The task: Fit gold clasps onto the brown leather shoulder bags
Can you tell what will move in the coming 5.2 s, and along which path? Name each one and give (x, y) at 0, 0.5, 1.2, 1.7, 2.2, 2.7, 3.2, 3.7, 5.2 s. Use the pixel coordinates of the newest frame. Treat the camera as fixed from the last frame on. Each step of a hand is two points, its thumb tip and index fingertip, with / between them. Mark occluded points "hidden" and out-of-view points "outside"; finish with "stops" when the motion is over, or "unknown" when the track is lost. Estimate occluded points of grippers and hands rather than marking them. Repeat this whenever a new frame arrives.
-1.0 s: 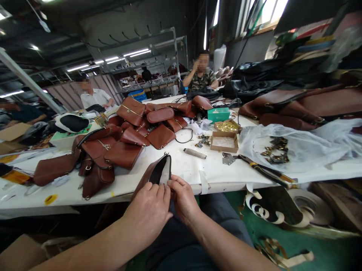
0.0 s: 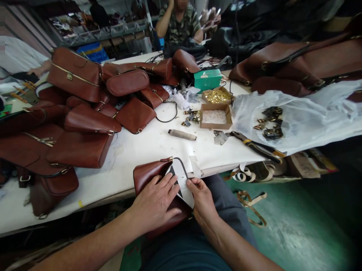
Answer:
small metal backing plate: hidden hidden (217, 140) (200, 153) (180, 180) (180, 182) (181, 181) (180, 182) (178, 184)
tape-wrapped hand tool: (182, 135) (182, 135) (182, 135) (182, 135) (182, 135) (182, 135) (182, 135) (179, 135) (193, 172)
right hand: (187, 179)/(193, 182) (201, 171)/(202, 172) (219, 137)/(220, 136) (198, 151)/(201, 150) (179, 178)/(181, 177) (182, 179)/(178, 179) (183, 179)/(178, 176) (175, 139)/(174, 130) (170, 172)/(178, 180)

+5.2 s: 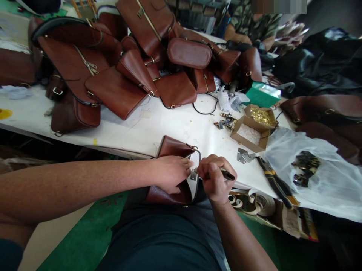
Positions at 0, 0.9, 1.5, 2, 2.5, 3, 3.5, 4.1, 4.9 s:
brown leather shoulder bag: (173, 170) (200, 214) (207, 197) (206, 196) (202, 203) (203, 205) (211, 198) (206, 203) (191, 195)
small metal backing plate: (193, 175) (201, 192) (189, 174) (187, 173) (189, 173) hidden hidden (196, 175) (199, 179)
tape-wrapped hand tool: (218, 173) (222, 188) (201, 157) (194, 156) (205, 167) (199, 171) (193, 170) (211, 151) (208, 159)
curled strip of tape with paper backing: (236, 200) (236, 200) (236, 200) (236, 200) (236, 200) (236, 200) (236, 200) (236, 200) (245, 217)
left hand: (182, 190)/(193, 175) (201, 182)/(199, 168) (186, 180)/(184, 177) (193, 187)/(189, 182) (197, 186)/(185, 182) (195, 185)/(183, 181) (195, 185)/(183, 179) (195, 185)/(188, 177) (192, 189)/(192, 177)
right hand: (205, 161)/(205, 172) (220, 204)/(218, 200) (203, 167)/(201, 163) (195, 163)/(194, 159) (219, 150)/(213, 162) (211, 165)/(205, 179) (195, 164)/(195, 179) (212, 144)/(215, 138) (260, 199)/(251, 196)

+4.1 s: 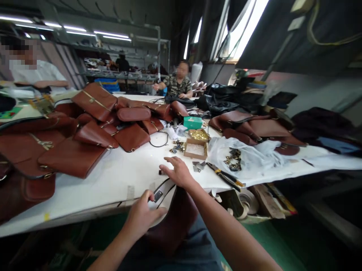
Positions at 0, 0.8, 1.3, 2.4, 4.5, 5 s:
brown leather shoulder bag: (173, 217) (153, 221) (158, 220) (154, 222) (150, 228) (180, 222)
curled strip of tape with paper backing: (217, 197) (215, 214) (214, 217) (208, 218) (226, 213) (228, 206)
left hand: (160, 205)/(151, 201) (159, 211)/(157, 200) (159, 216)/(157, 201) (159, 200)/(159, 198) (166, 209)/(164, 206) unknown
right hand: (159, 165)/(162, 160) (214, 192)/(212, 194) (213, 193)/(213, 197) (162, 200)/(165, 205) (218, 187)/(214, 196) (210, 253)/(205, 213)

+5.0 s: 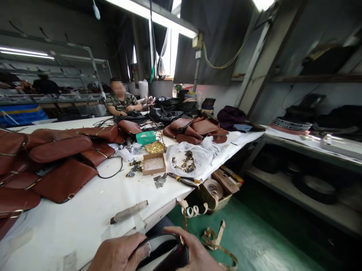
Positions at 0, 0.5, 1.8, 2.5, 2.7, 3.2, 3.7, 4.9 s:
brown leather shoulder bag: (157, 254) (204, 118) (201, 124) stops
gold clasp: hidden hidden hidden hidden hidden hidden (124, 174) (47, 243)
right hand: outside/(166, 236) (214, 121)/(204, 127) (182, 213)/(182, 218) (177, 227)/(179, 235) (182, 236)/(183, 238) (178, 231)/(180, 235) (123, 176)/(123, 171) (51, 236)/(46, 238)

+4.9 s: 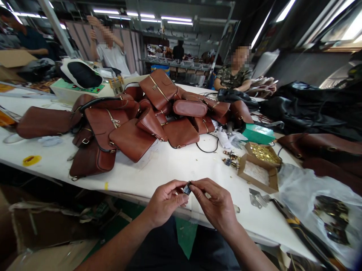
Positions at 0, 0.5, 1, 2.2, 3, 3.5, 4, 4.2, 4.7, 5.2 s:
brown leather shoulder bag: (151, 123) (151, 123) (151, 123) (151, 123) (151, 123) (149, 122) (160, 120) (181, 174) stops
gold clasp: (187, 189) (187, 192) (178, 188) (194, 184) (207, 184) (208, 190) (223, 203) (226, 213) (205, 196) (204, 185)
left hand: (189, 195)/(190, 185) (190, 201)/(190, 190) (180, 192)/(178, 190) (189, 182)/(188, 177) (204, 186)/(202, 181) (166, 142)/(174, 135) (169, 103)/(159, 106) (178, 163)/(174, 159) (179, 176)/(186, 157) (187, 169)/(193, 152)
right hand: (191, 187)/(187, 185) (193, 195)/(192, 187) (185, 194)/(184, 188) (197, 198)/(197, 181) (210, 192)/(210, 192) (213, 191)/(209, 198) (229, 204)/(223, 210) (229, 217)/(226, 221) (207, 198)/(205, 200) (206, 188)/(204, 191)

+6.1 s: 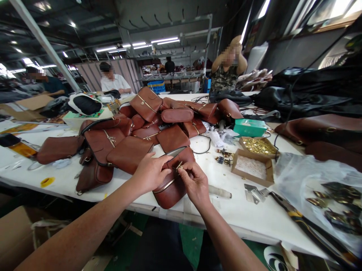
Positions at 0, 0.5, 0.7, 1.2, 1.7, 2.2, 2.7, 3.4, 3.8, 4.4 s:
brown leather shoulder bag: (173, 178) (171, 179) (171, 179) (171, 179) (173, 179) (173, 180) (173, 181) (142, 208) outside outside
gold clasp: (179, 167) (179, 169) (179, 171) (182, 173) (183, 175) (185, 175) (182, 175) (155, 188) (139, 211) hidden
left hand: (169, 169)/(174, 160) (171, 173)/(179, 163) (173, 176)/(180, 166) (173, 176)/(176, 175) (173, 178)/(180, 175) (172, 179)/(181, 177) (175, 182)/(180, 178) (150, 186)/(158, 181) (136, 214)/(145, 207) (145, 231)/(155, 228)
right hand: (180, 168)/(180, 172) (179, 172)/(180, 175) (181, 173)/(181, 176) (182, 174)/(184, 177) (180, 177)/(184, 177) (184, 177)/(185, 177) (176, 178)/(180, 178) (155, 183)/(160, 183) (148, 212)/(151, 207) (156, 223)/(160, 233)

